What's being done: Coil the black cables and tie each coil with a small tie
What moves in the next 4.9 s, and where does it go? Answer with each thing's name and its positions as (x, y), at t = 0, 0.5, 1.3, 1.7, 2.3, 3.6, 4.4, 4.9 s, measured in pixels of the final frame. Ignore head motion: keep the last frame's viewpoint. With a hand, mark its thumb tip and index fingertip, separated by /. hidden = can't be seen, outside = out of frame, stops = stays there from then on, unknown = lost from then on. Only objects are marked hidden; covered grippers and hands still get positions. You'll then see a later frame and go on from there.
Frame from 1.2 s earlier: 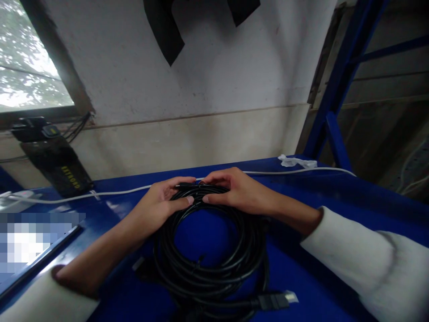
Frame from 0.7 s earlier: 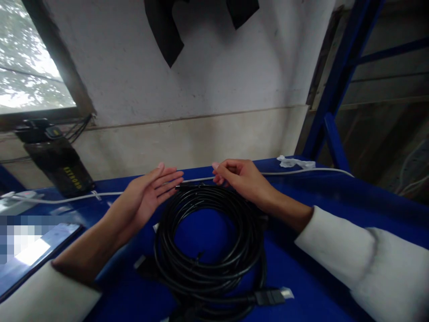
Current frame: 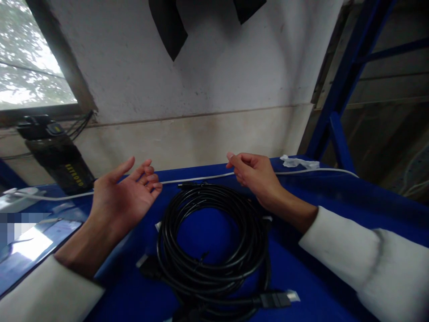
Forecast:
left hand: (138, 165)/(147, 161) (135, 163)/(140, 165) (134, 162)/(139, 165) (134, 162)/(139, 166) (144, 161)/(150, 166) (136, 164)/(139, 167) (124, 164)/(125, 164) (126, 162)/(127, 163)
right hand: (227, 152)/(228, 169) (224, 155)/(227, 172) (221, 158)/(225, 175) (220, 159)/(225, 177) (220, 163)/(228, 180) (220, 166)/(228, 181) (228, 163)/(251, 173) (227, 165)/(250, 174)

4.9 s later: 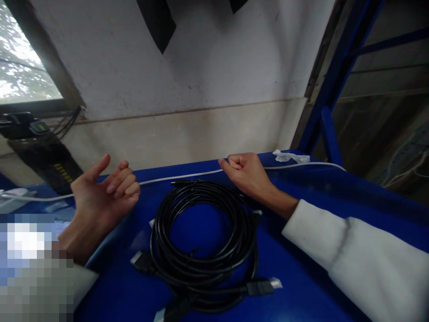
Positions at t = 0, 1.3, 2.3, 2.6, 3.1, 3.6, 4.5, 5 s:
left hand: (116, 161)/(118, 162) (123, 160)/(125, 163) (125, 161)/(130, 167) (124, 160)/(128, 166) (125, 161)/(129, 167) (125, 161)/(130, 167) (126, 160)/(128, 164) (126, 160)/(127, 165)

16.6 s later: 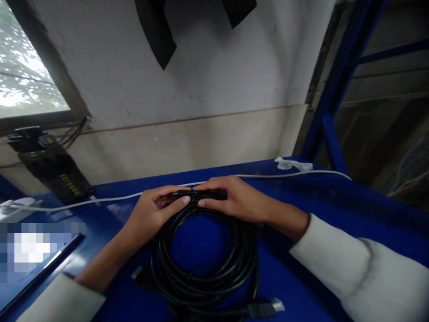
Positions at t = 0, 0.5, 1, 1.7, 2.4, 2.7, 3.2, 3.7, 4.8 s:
small black cable coil: (198, 237) (197, 241) (194, 242) (199, 239) (313, 188) hidden (193, 242) (184, 256) (185, 257)
bundle of black cable coils: (205, 257) (205, 257) (205, 257) (205, 257) (250, 227) (320, 220) (306, 215) stops
left hand: (194, 201)/(194, 193) (192, 202)/(192, 193) (186, 198)/(191, 190) (175, 185)/(190, 186) (216, 211)/(218, 190) (266, 195)/(271, 182) (165, 171)/(179, 177) (190, 200)/(192, 196) (187, 205)/(187, 203)
right hand: (201, 206)/(189, 195) (197, 201)/(194, 197) (197, 195)/(190, 197) (200, 189)/(195, 189) unknown

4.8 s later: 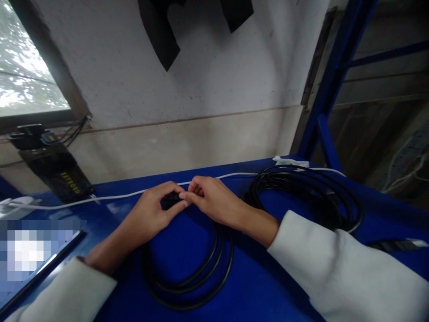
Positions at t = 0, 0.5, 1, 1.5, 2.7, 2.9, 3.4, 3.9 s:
right hand: (182, 196)/(188, 199) (186, 204)/(187, 199) (187, 200)/(187, 198) (183, 194)/(190, 196) (184, 196)/(185, 196) (187, 200)/(184, 197) stops

